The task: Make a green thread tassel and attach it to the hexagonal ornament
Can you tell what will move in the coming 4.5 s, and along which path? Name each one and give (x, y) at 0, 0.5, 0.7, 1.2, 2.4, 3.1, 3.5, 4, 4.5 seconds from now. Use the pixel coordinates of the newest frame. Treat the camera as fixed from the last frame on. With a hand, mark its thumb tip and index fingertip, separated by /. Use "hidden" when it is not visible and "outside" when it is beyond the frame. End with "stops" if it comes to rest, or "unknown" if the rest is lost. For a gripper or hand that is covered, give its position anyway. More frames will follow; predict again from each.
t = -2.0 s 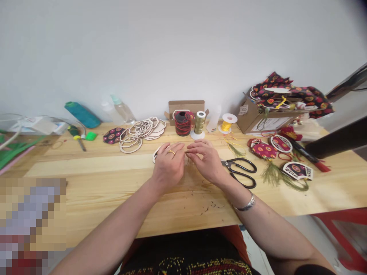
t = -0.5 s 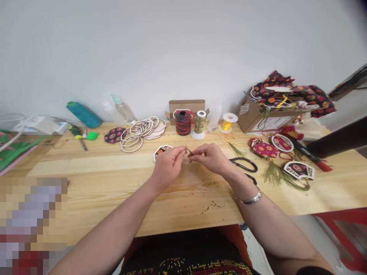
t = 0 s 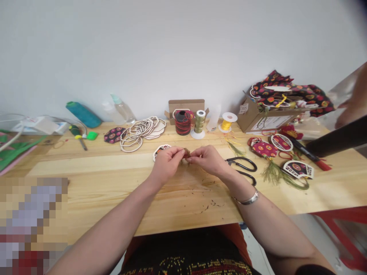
green thread tassel bundle: (186, 154) (185, 155) (184, 152) (184, 147) (187, 151) (191, 155) (189, 158) stops
left hand: (186, 150)/(190, 155) (187, 150)/(190, 151) (186, 149)/(189, 150) (179, 147)/(183, 145) (182, 154)/(187, 152) (191, 155)/(192, 160) (192, 153)/(187, 161) (188, 156)/(185, 162) (187, 158)/(185, 164)
right hand: (189, 159)/(191, 165) (186, 160)/(186, 166) (186, 160)/(186, 167) (199, 151)/(193, 154) (189, 150)/(189, 153) (193, 152)/(192, 157) (192, 153)/(190, 157) (193, 156)/(191, 160) (191, 159)/(190, 162)

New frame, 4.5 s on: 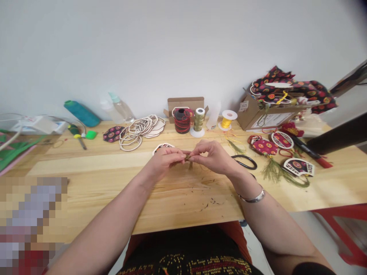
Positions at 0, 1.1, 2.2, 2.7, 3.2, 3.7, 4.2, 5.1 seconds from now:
green thread tassel bundle: (189, 158) (188, 161) (189, 152) stops
left hand: (187, 156)/(184, 162) (191, 151)/(196, 159) (193, 152)/(192, 160) (189, 152)/(190, 159) (187, 153)/(186, 163) (188, 153)/(186, 163) (185, 154)/(190, 158) (192, 152)/(188, 151)
right hand: (191, 157)/(190, 160) (191, 154)/(192, 156) (190, 151)/(190, 153) (190, 150)/(188, 153) (191, 150)/(189, 153) stops

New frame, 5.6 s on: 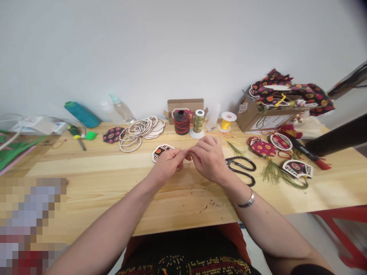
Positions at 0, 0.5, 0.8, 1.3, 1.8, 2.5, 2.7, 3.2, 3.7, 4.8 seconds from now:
green thread tassel bundle: (188, 154) (189, 154) (186, 158) (186, 159) (184, 163) (186, 160) (188, 159) (187, 154) (186, 152) (184, 149)
left hand: (188, 148)/(188, 160) (189, 153)/(191, 159) (189, 155)/(189, 162) (190, 155)/(190, 160) (189, 156)/(191, 159) (189, 155)/(190, 159) (187, 156)/(189, 159) (190, 155)/(190, 161) (189, 152)/(188, 159) (185, 151)/(184, 156)
right hand: (192, 150)/(191, 156) (193, 150)/(191, 155) (192, 151)/(189, 156) (192, 151)/(190, 157) (193, 151)/(190, 157) (192, 153)/(189, 158) (191, 153)/(189, 158) (191, 152)/(190, 157) (190, 150)/(188, 153) (231, 134)/(228, 136)

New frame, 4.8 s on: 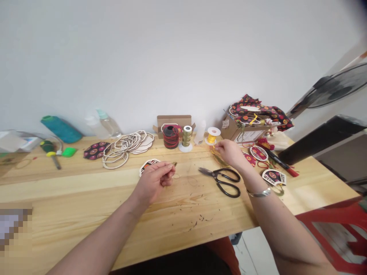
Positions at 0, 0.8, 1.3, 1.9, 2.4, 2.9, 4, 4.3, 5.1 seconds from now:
green thread tassel bundle: (174, 164) (170, 161) (175, 164) (178, 168) (180, 171) (180, 173) (181, 173) (181, 170) (180, 170)
yellow thread strand: (213, 147) (176, 171) (179, 167) (183, 170) (181, 172) (181, 173) (183, 172) (182, 168) (182, 166)
left hand: (175, 166)/(174, 172) (170, 161)/(169, 167) (174, 166)/(175, 173) (177, 171)/(179, 179) (179, 176)/(184, 182) (178, 184)/(182, 186) (180, 180)/(182, 186) (178, 173)/(179, 181) (178, 171)/(179, 180)
right hand: (217, 148)/(215, 150) (181, 171)/(181, 174) (181, 168)/(182, 171) (181, 165)/(175, 165) (180, 169)/(177, 169) (179, 172)/(179, 176) (182, 170)/(184, 173) (182, 166)/(184, 169) (182, 165)/(184, 168)

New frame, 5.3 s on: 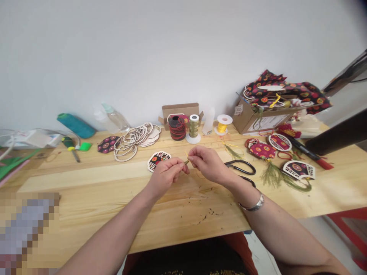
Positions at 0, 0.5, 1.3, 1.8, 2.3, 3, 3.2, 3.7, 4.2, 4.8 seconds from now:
green thread tassel bundle: (186, 162) (186, 162) (178, 157) (179, 158) (179, 158) (179, 158) (181, 159) (183, 161) (180, 158) (178, 157)
yellow thread strand: (188, 158) (187, 157) (184, 167) (186, 166) (186, 166) (185, 167) (185, 167) (187, 167) (191, 163) (191, 162)
left hand: (184, 164)/(187, 172) (184, 165)/(186, 171) (176, 158)/(179, 164) (178, 159)/(181, 165) (177, 158)/(180, 164) (178, 160)/(180, 164) (181, 161)/(181, 165) (183, 163)/(183, 169) (179, 160)/(179, 164) (178, 159)/(179, 163)
right hand: (190, 157)/(191, 162) (190, 157)/(191, 162) (235, 136)/(229, 133) (248, 148)/(248, 148) (242, 139)/(241, 144) (205, 144)/(199, 140) (189, 156)/(183, 151) (184, 163)/(183, 164) (211, 146)/(208, 149) (210, 151)/(207, 154)

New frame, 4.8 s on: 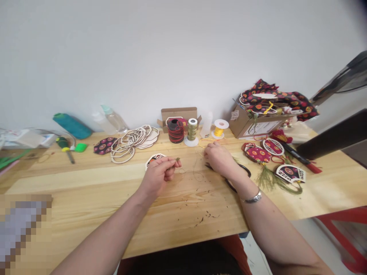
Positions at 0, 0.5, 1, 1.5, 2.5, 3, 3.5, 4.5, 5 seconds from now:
yellow thread strand: (189, 165) (186, 168) (184, 167) (183, 167) (182, 164) (182, 165) (191, 158) (197, 152) (195, 154)
right hand: (208, 155)/(205, 157) (189, 162)/(190, 167) (189, 164)/(188, 169) (188, 168)/(187, 171) (185, 166)/(184, 170) (187, 167)/(186, 166) (213, 143)/(210, 145) (224, 125)/(221, 124) (229, 124)/(226, 124)

